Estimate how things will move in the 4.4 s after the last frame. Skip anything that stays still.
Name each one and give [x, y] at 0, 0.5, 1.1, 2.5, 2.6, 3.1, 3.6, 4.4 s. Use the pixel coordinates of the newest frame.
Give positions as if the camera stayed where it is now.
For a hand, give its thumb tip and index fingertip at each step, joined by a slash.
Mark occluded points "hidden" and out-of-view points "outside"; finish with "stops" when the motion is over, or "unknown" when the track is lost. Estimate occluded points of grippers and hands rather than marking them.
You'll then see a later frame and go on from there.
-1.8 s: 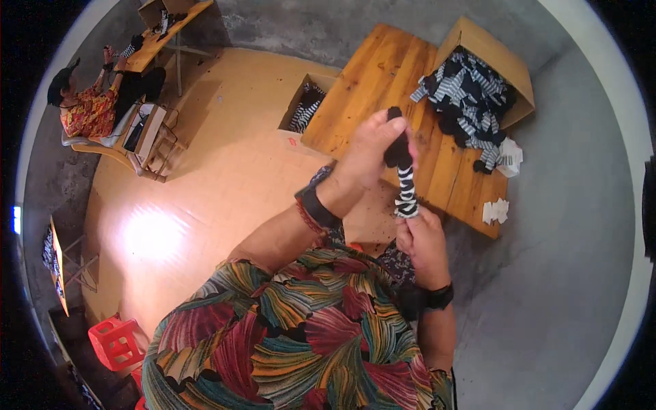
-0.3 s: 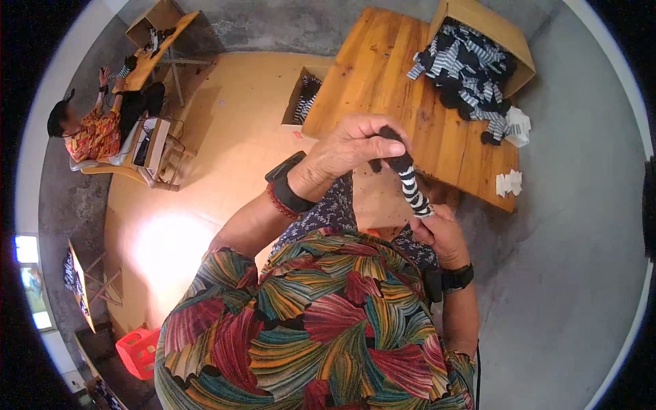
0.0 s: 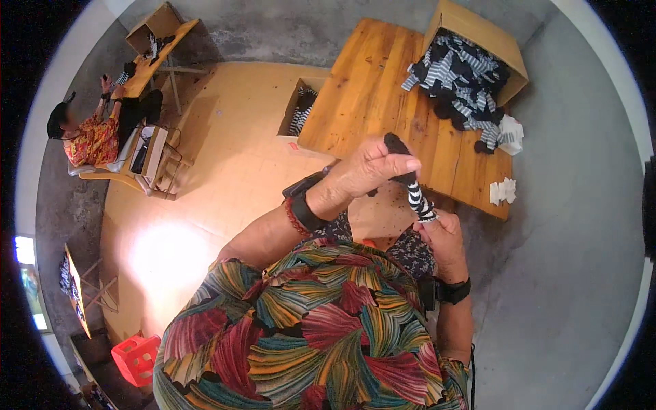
black-and-white striped fabric doll leg: [410, 180] [406, 162] [413, 152] [382, 163] [376, 164] [336, 153] [285, 104] hidden
thin dark stick with gold band: hidden hidden hidden [425, 149] [406, 151] [440, 196] [506, 219] [474, 127]
left hand: [414, 161]/[408, 175] [389, 140]/[394, 144] [383, 148]/[382, 143] [371, 130]/[382, 131] [365, 132]/[377, 133] [334, 135]/[341, 138] [259, 91]/[256, 93] [321, 130]/[321, 126]
right hand: [421, 215]/[417, 229] [420, 209]/[413, 222] [416, 199]/[407, 209] [396, 187]/[392, 184] [389, 197]/[387, 196] [438, 222]/[440, 231] [493, 236]/[490, 243] [471, 144]/[474, 148]

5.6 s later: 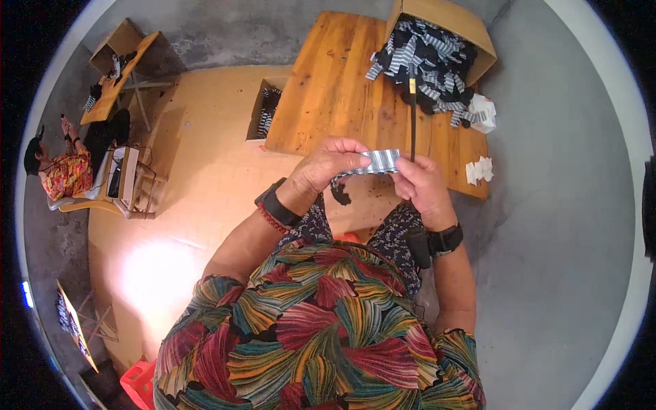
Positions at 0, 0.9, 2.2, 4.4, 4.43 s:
thin dark stick with gold band: [413, 128] [401, 124] [385, 137] [352, 151] [351, 152]
black-and-white striped fabric doll leg: [364, 164] [372, 168] [363, 182] [353, 185] [351, 184]
left hand: [367, 160]/[369, 162] [373, 159]/[376, 159] [361, 173]/[362, 176] [346, 185]/[353, 183] [345, 186]/[352, 184]
right hand: [403, 158]/[395, 163] [384, 162]/[380, 163] [371, 176]/[369, 178] [356, 192]/[356, 198] [357, 190]/[357, 195]

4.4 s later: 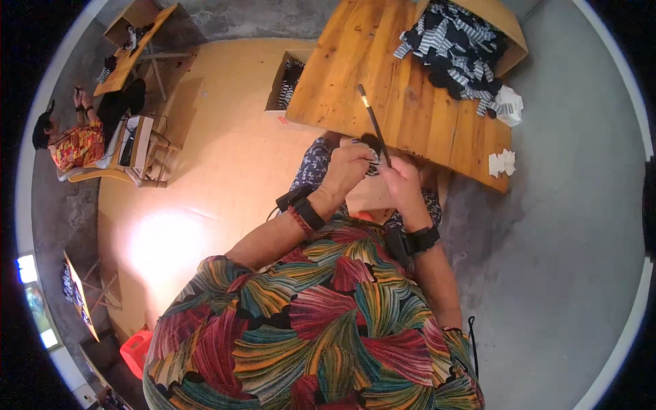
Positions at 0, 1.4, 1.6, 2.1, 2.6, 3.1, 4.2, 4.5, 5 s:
thin dark stick with gold band: [375, 127] [389, 129] [388, 127] [393, 116] [394, 116] [387, 119] [408, 125] [413, 128] [423, 132]
left hand: [366, 162]/[373, 161] [368, 178]/[371, 170] [366, 173]/[372, 162] [372, 159]/[378, 152] [372, 164]/[384, 152] [370, 163]/[379, 158] [369, 163]/[367, 158] [362, 159]/[365, 153] [373, 157]/[380, 146]
right hand: [378, 167]/[378, 172] [382, 169]/[377, 173] [383, 168]/[378, 172] [388, 159]/[385, 159] [389, 163]/[384, 163] [386, 157]/[384, 154] [386, 158]/[388, 145] [387, 155]/[392, 145] [395, 151]/[395, 138]

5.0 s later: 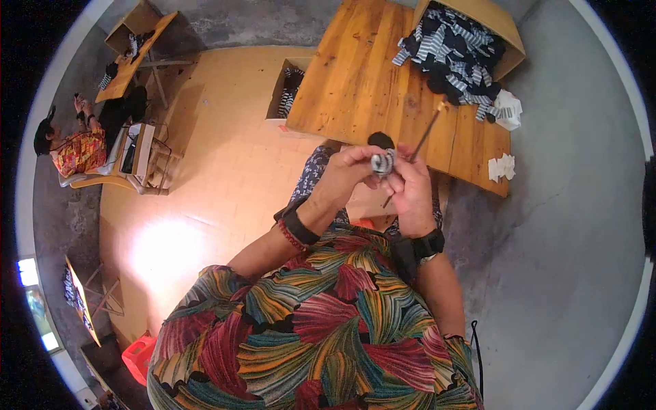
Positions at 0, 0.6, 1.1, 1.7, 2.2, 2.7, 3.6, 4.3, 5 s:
thin dark stick with gold band: [422, 139] [378, 145] [372, 156] [360, 154] [367, 158] hidden hidden hidden hidden
black-and-white striped fabric doll leg: [381, 159] [328, 120] [333, 118] [327, 117] [341, 128] [347, 114] [361, 135] [359, 126] [362, 129]
left hand: [373, 165]/[380, 155] [314, 103]/[333, 111] [318, 104]/[338, 110] [335, 114]/[352, 129] [323, 94]/[330, 80] [375, 125]/[377, 108] [341, 90]/[353, 98] [339, 89]/[358, 88] [332, 93]/[362, 100]
right hand: [394, 160]/[394, 146] [397, 176]/[393, 171] [394, 181]/[396, 182] [374, 176]/[372, 185] [376, 172]/[374, 184] [374, 160]/[370, 177] [385, 169]/[383, 181] [381, 163]/[376, 180] [380, 165]/[375, 182]

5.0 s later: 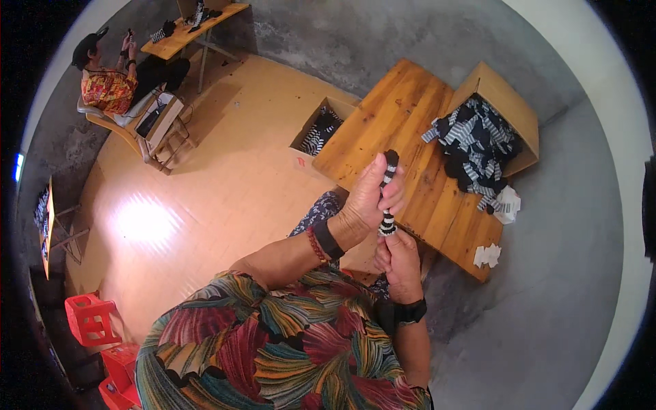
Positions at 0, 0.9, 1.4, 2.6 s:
left hand: [377, 155]/[399, 170] [392, 171]/[402, 177] [394, 169]/[402, 166] [386, 155]/[408, 170]
right hand: [391, 229]/[382, 242] [393, 225]/[386, 239] [396, 242]/[393, 250] [397, 236]/[390, 243]

